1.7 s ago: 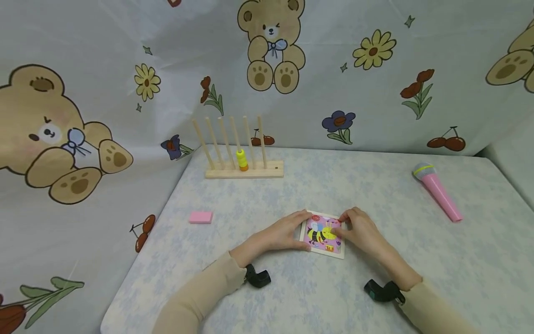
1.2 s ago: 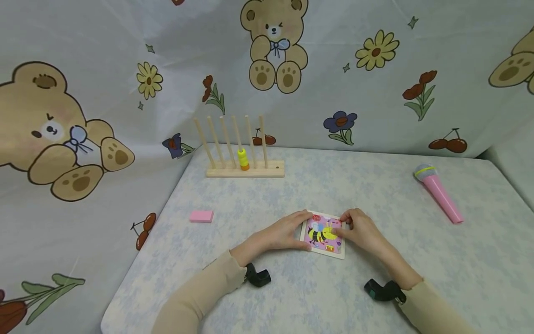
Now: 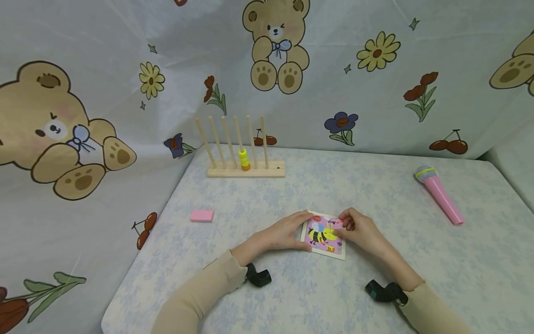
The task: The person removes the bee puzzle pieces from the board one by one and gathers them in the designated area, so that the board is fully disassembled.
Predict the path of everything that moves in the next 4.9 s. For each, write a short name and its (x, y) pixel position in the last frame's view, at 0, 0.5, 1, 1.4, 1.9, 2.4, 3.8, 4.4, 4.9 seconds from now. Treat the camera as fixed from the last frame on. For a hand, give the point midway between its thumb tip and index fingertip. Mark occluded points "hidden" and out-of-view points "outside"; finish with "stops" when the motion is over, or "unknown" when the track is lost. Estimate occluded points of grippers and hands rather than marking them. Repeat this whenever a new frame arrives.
pink corner puzzle piece with bee antennae: (336, 224) (335, 223) (368, 211) (431, 222) (425, 225) stops
right hand: (342, 226) (343, 226) (377, 213) (440, 223) (434, 225) unknown

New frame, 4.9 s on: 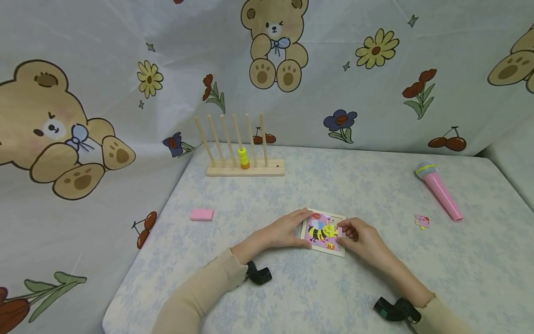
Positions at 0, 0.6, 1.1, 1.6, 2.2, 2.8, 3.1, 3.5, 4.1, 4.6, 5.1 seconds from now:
yellow and pink bee-face puzzle piece: (333, 232) (333, 232) (333, 232) (334, 228) (389, 224) (425, 240) (426, 240) (423, 240) stops
right hand: (342, 234) (342, 234) (341, 234) (345, 230) (399, 226) (436, 240) (435, 241) (432, 242) (443, 225) (345, 237) (337, 242)

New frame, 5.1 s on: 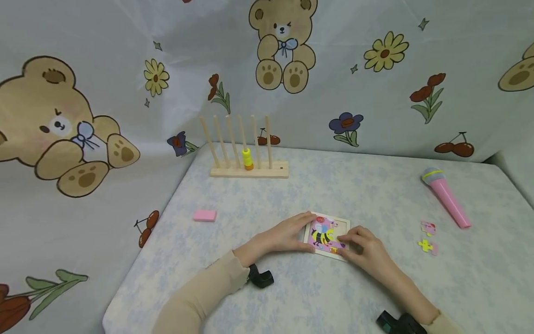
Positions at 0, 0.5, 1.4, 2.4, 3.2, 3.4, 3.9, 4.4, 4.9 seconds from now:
pink corner puzzle piece with honey pot: (336, 248) (338, 245) (337, 245) (337, 244) (376, 248) (407, 266) (432, 280) stops
right hand: (343, 246) (341, 246) (342, 247) (342, 245) (382, 251) (412, 267) (438, 284) (437, 281) (437, 255)

